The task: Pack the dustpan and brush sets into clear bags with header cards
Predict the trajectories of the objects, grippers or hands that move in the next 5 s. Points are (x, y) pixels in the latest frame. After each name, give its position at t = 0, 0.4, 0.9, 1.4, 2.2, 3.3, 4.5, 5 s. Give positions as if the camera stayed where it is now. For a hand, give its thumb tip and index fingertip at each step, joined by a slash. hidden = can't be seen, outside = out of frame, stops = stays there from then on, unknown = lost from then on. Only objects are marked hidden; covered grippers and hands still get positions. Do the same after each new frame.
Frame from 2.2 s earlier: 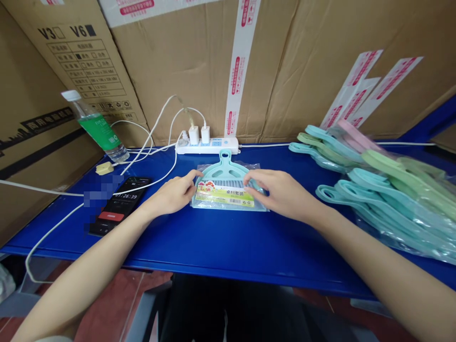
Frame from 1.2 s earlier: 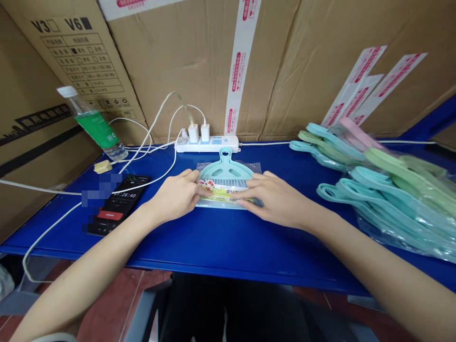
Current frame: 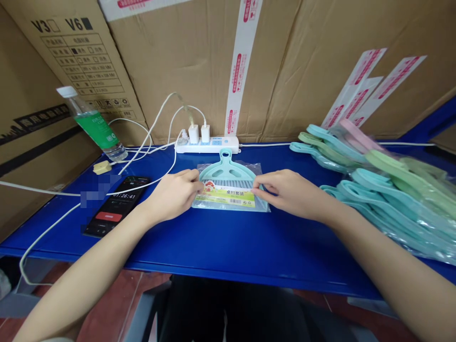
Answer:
left hand: (191, 187)/(197, 194) (196, 192)/(209, 194) (197, 197)/(215, 198) (197, 196)/(216, 200) (194, 196)/(205, 201) (193, 195)/(199, 199) (199, 198)/(213, 199) (206, 200)/(222, 198)
right hand: (253, 190)/(257, 198) (248, 193)/(246, 198) (240, 200)/(227, 198) (229, 207)/(217, 198) (223, 212)/(216, 199) (224, 210)/(217, 201) (239, 202)/(229, 206) (241, 204)/(230, 206)

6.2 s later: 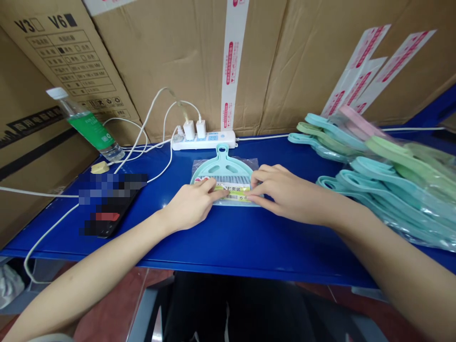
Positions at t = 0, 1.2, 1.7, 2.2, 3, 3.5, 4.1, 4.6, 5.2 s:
left hand: (211, 197)/(224, 193) (213, 196)/(238, 189) (212, 197)/(239, 190) (214, 197)/(235, 191) (211, 196)/(230, 191) (206, 195)/(223, 192) (202, 192)/(217, 193) (201, 195)/(217, 194) (194, 192)/(210, 196)
right hand: (246, 195)/(253, 205) (250, 196)/(252, 204) (252, 192)/(257, 201) (255, 188)/(261, 198) (247, 189)/(252, 198) (240, 195)/(243, 203) (238, 195)/(232, 198) (228, 198)/(224, 201) (229, 198)/(225, 199)

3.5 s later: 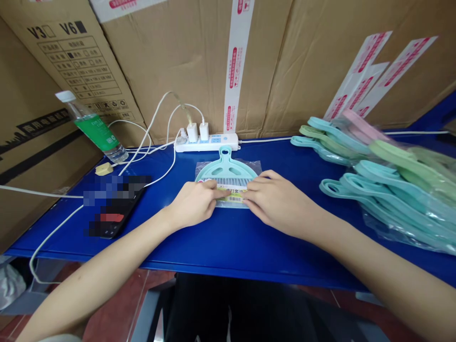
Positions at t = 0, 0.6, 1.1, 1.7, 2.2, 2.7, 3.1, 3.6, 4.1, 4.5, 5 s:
left hand: (210, 197)/(226, 194) (205, 194)/(221, 194) (205, 197)/(221, 196) (198, 194)/(214, 198) (195, 190)/(211, 192) (196, 196)/(206, 195) (199, 199)/(207, 194) (198, 203)/(211, 188) (187, 196)/(196, 189) (189, 191)/(198, 188) (212, 195)/(208, 191)
right hand: (244, 198)/(246, 206) (242, 197)/(235, 200) (232, 200)/(228, 203) (233, 200)/(228, 201) (227, 209)/(219, 196) (219, 212)/(214, 191) (218, 216)/(212, 190) (220, 214)/(212, 190) (252, 198)/(245, 198) (254, 188)/(251, 194) (244, 193)/(251, 201)

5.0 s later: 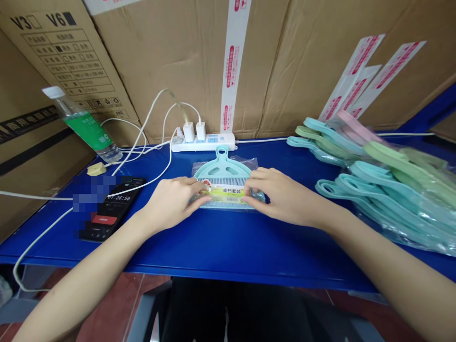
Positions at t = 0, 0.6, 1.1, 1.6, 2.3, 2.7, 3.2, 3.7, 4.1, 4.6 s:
left hand: (209, 197)/(204, 193) (203, 192)/(198, 200) (195, 193)/(195, 185) (196, 192)/(194, 186) (226, 199)/(253, 188) (225, 194)/(240, 186) (191, 190)/(204, 189) (196, 185)/(197, 183) (199, 187)/(201, 189) (208, 190)/(210, 189)
right hand: (241, 195)/(248, 202) (251, 191)/(240, 188) (257, 189)/(239, 189) (260, 191)/(255, 189) (258, 194)/(255, 188) (258, 193)/(253, 188) (258, 193)/(255, 187) (258, 188)/(253, 189) (245, 186)/(249, 183) (220, 213)/(221, 192)

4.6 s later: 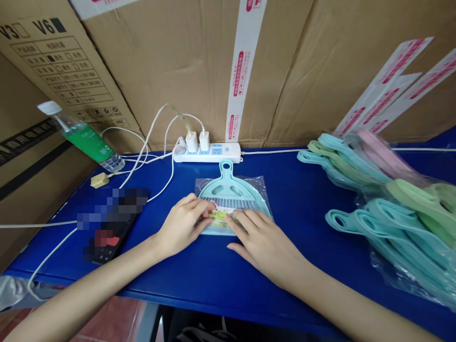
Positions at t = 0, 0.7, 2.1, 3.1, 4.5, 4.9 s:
left hand: (212, 216)/(214, 214) (208, 216)/(223, 215) (194, 219)/(201, 223) (190, 218)/(201, 222) (205, 228)/(224, 219) (196, 221)/(213, 215)
right hand: (223, 239)/(224, 216) (240, 224)/(232, 221) (239, 252)/(227, 224) (260, 231)/(248, 218) (246, 228)/(233, 219) (256, 220)/(242, 217)

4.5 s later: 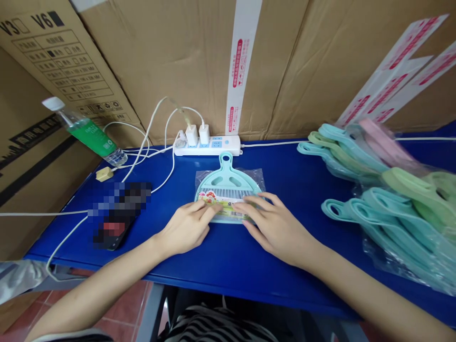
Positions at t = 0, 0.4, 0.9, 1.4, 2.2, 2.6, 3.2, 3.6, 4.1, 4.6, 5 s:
bagged light blue dustpan and brush set: (229, 193) (229, 193) (229, 193) (229, 193) (229, 193) (230, 193) (230, 192) (205, 191) (194, 179) stops
green-topped stack of bagged dustpans: (420, 224) (420, 224) (420, 224) (420, 224) (420, 224) (420, 224) (420, 224) (420, 224) (420, 224) (357, 228) (272, 227)
left hand: (204, 217)/(222, 208) (196, 211)/(212, 205) (194, 207)/(207, 200) (192, 221)/(190, 227) (194, 235)/(198, 229) (222, 221)/(221, 184) (225, 213)/(222, 184) (214, 205)/(192, 187) (227, 176)/(211, 160) (273, 231)/(264, 187) (227, 210)/(230, 186)
right hand: (243, 217)/(231, 208) (252, 209)/(239, 207) (260, 206)/(244, 207) (286, 230)/(283, 243) (339, 267)/(356, 304) (329, 266)/(371, 309) (310, 265)/(335, 299) (345, 291)/(371, 334) unknown

